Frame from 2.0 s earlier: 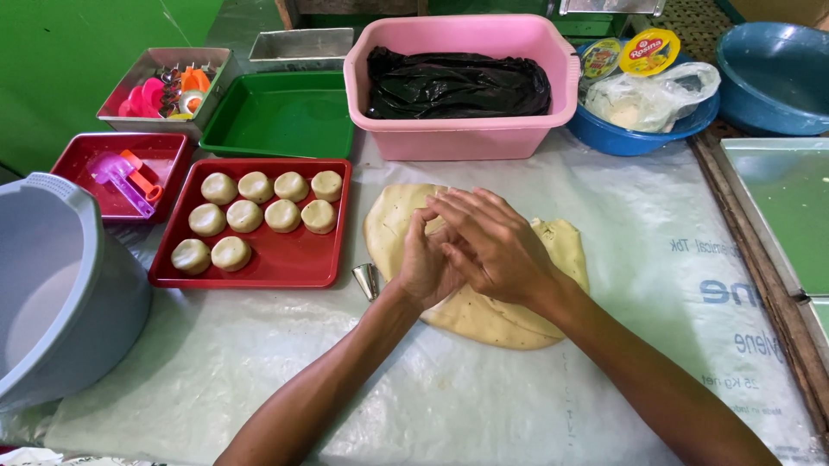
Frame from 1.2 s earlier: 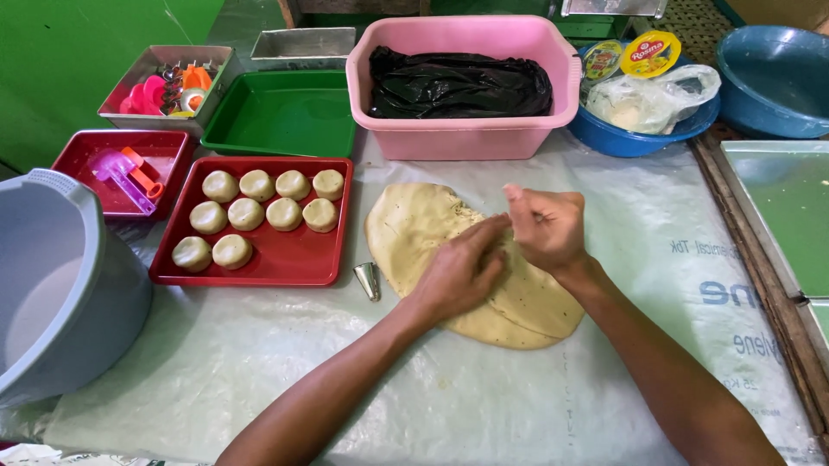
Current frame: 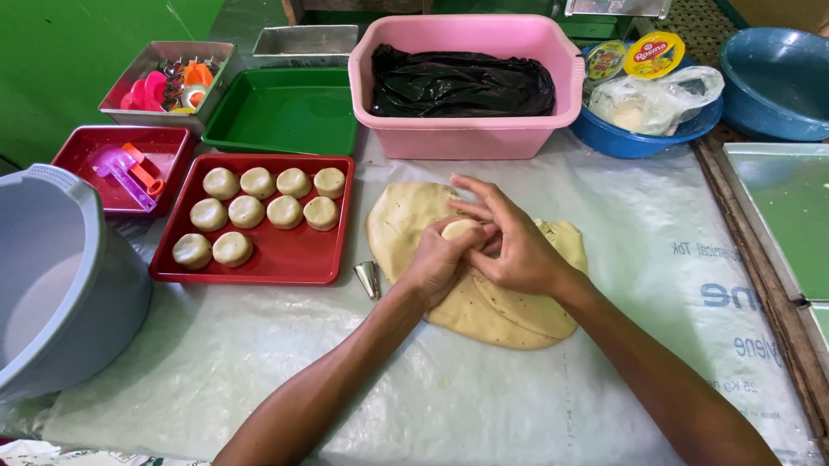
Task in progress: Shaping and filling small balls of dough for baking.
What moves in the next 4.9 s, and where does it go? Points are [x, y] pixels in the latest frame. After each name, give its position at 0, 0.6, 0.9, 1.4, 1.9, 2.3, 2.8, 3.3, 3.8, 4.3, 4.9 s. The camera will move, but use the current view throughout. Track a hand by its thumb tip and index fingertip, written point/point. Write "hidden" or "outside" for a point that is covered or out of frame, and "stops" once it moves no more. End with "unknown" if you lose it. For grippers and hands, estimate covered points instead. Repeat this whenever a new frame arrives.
small ball of pale dough: [460, 232] [451, 236] [462, 240] [464, 247] [473, 247] [461, 232] [462, 232] stops
left hand: [495, 227]/[488, 224] [487, 214]/[480, 254] [508, 221]/[491, 263] [496, 231]/[494, 266] [486, 219]/[498, 245] [494, 221]/[483, 255] [491, 232]/[487, 257] [490, 240]/[485, 259] [492, 233]/[487, 255] stops
right hand: [465, 252]/[456, 178] [498, 213]/[489, 179] [502, 204]/[490, 188] [504, 195]/[491, 189] [502, 198]/[491, 190] [497, 203]/[488, 194] [465, 234]/[460, 219] [466, 232]/[465, 228] [469, 220]/[469, 217] [470, 234]/[469, 226] [471, 216]/[465, 212]

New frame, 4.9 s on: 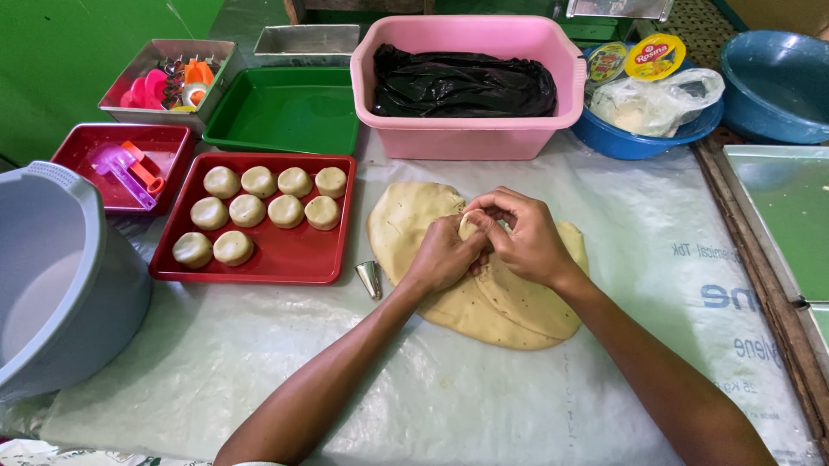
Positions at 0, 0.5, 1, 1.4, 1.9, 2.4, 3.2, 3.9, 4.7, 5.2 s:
small ball of pale dough: [469, 229] [465, 245] [466, 241] [469, 245] [458, 239] [482, 235] [529, 227] [468, 241] [459, 243] [462, 242]
left hand: [489, 233]/[488, 250] [485, 220]/[485, 252] [487, 224]/[483, 255] [480, 217]/[486, 252] [462, 207]/[477, 235] [416, 190]/[507, 215] [453, 202]/[486, 214] [477, 216]/[489, 224] [496, 221]/[478, 270] [497, 221]/[475, 273]
right hand: [472, 214]/[466, 210] [482, 217]/[480, 208] [484, 229]/[482, 221] [480, 227]/[477, 219] [478, 218]/[485, 176] [453, 237]/[448, 219] [500, 192]/[516, 241] [458, 258]/[446, 195] [496, 204]/[471, 191] [493, 201]/[471, 197]

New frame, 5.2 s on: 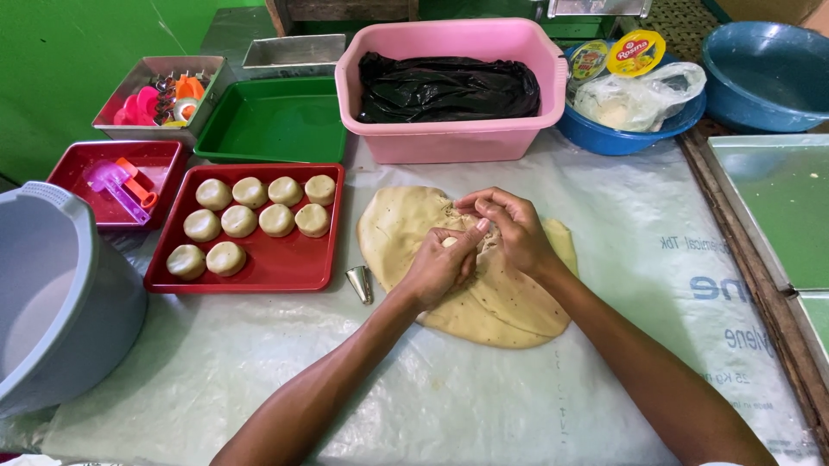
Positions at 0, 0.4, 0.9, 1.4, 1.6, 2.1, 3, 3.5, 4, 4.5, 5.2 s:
small ball of pale dough: [451, 243] [472, 251] [461, 255] [457, 263] [456, 261] [462, 260] [516, 226] [438, 260] [450, 259] [437, 239] [447, 243]
left hand: [484, 221]/[466, 274] [473, 222]/[495, 231] [491, 249]/[487, 255] [476, 243]/[479, 251] [470, 244]/[480, 253] [477, 238]/[486, 248] [437, 201]/[487, 217] [408, 195]/[468, 185] [464, 217]/[475, 243] [460, 215]/[472, 224] [428, 211]/[458, 166]
right hand: [481, 201]/[459, 198] [476, 205]/[462, 201] [486, 196]/[468, 197] [481, 199]/[463, 200] [480, 201]/[463, 204] [478, 203]/[461, 202] [483, 194]/[498, 235] [422, 262]/[408, 242] [443, 233]/[452, 179] [436, 249]/[433, 198] [440, 270]/[426, 200]

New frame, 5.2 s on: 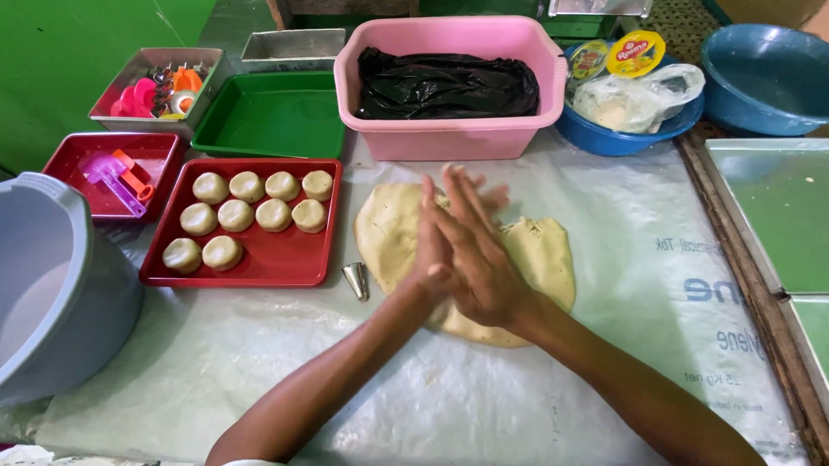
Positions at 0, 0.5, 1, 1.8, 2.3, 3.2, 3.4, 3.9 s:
small ball of pale dough: [445, 241] [454, 244] [482, 253] [476, 257] [503, 272] [475, 254] [527, 268] [488, 255]
left hand: [426, 210]/[456, 166] [398, 169]/[437, 115] [438, 217]/[474, 113] [455, 222]/[449, 118] [524, 284]/[511, 144] [506, 258]/[454, 146] [556, 339]/[527, 192] [491, 237]/[461, 151]
right hand: [437, 268]/[425, 198] [444, 270]/[453, 168] [514, 232]/[495, 151] [497, 243]/[468, 165] [530, 230]/[491, 162] [499, 271]/[480, 170] [588, 184]/[527, 129] [528, 241]/[497, 147]

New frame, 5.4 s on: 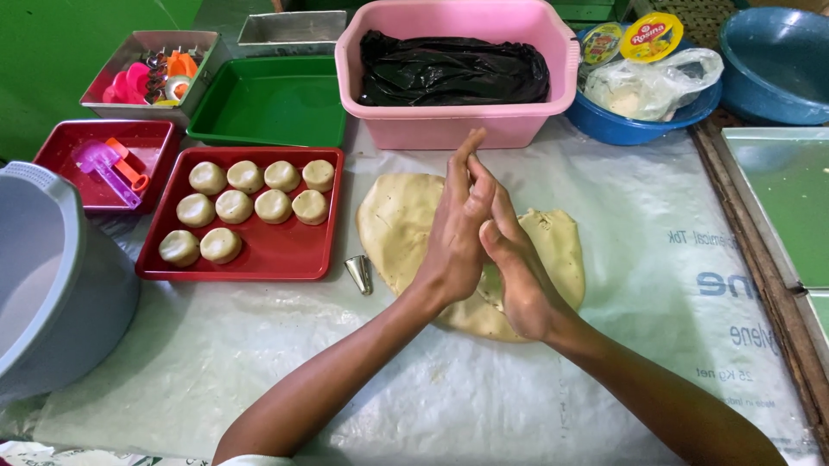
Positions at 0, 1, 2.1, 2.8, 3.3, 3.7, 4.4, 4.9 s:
small ball of pale dough: hidden hidden [467, 223] [473, 224] [507, 227] [537, 230] [512, 226] [522, 230]
left hand: [491, 180]/[482, 131] [483, 198]/[487, 130] [460, 182]/[423, 88] [457, 170]/[427, 103] [524, 216]/[490, 113] [560, 247]/[516, 164] [512, 213]/[488, 125] [577, 281]/[571, 142]
right hand: [488, 215]/[470, 154] [497, 202]/[510, 126] [496, 250]/[466, 169] [495, 222]/[458, 170] [510, 252]/[493, 183] [623, 154]/[533, 109] [590, 195]/[532, 122] [542, 236]/[511, 217]

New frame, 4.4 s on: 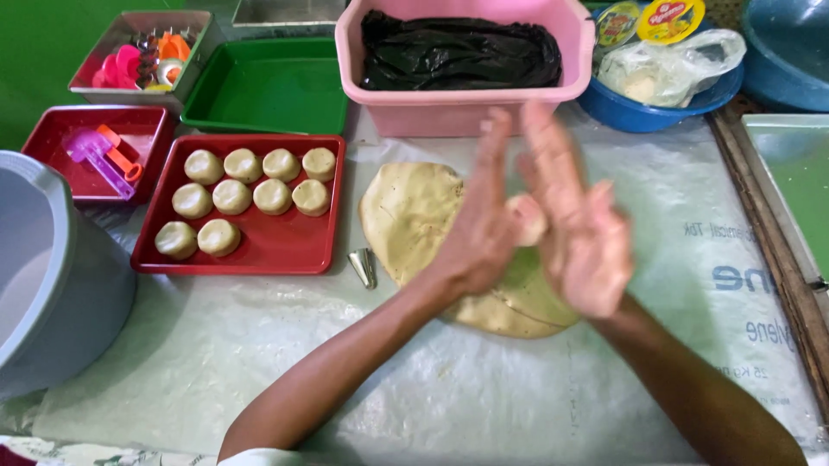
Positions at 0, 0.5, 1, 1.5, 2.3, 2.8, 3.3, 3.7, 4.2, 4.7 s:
small ball of pale dough: [525, 220] [534, 224] [543, 228] [512, 179] [483, 207] [486, 217] [491, 210] [490, 214] [489, 220] [499, 206]
left hand: [526, 208]/[499, 112] [599, 282]/[592, 130] [576, 222]/[545, 137] [524, 178]/[473, 122] [502, 212]/[483, 151] [501, 203]/[484, 167] [497, 218]/[480, 165] [497, 221]/[485, 164] [498, 213]/[488, 165] [503, 223]/[495, 164]
right hand: [611, 188]/[548, 108] [556, 230]/[522, 210] [594, 164]/[521, 117] [542, 175]/[527, 133] [464, 234]/[467, 179] [449, 233]/[468, 200] [460, 220]/[471, 193] [461, 230]/[465, 191] [459, 235]/[459, 194] [473, 223]/[482, 181]

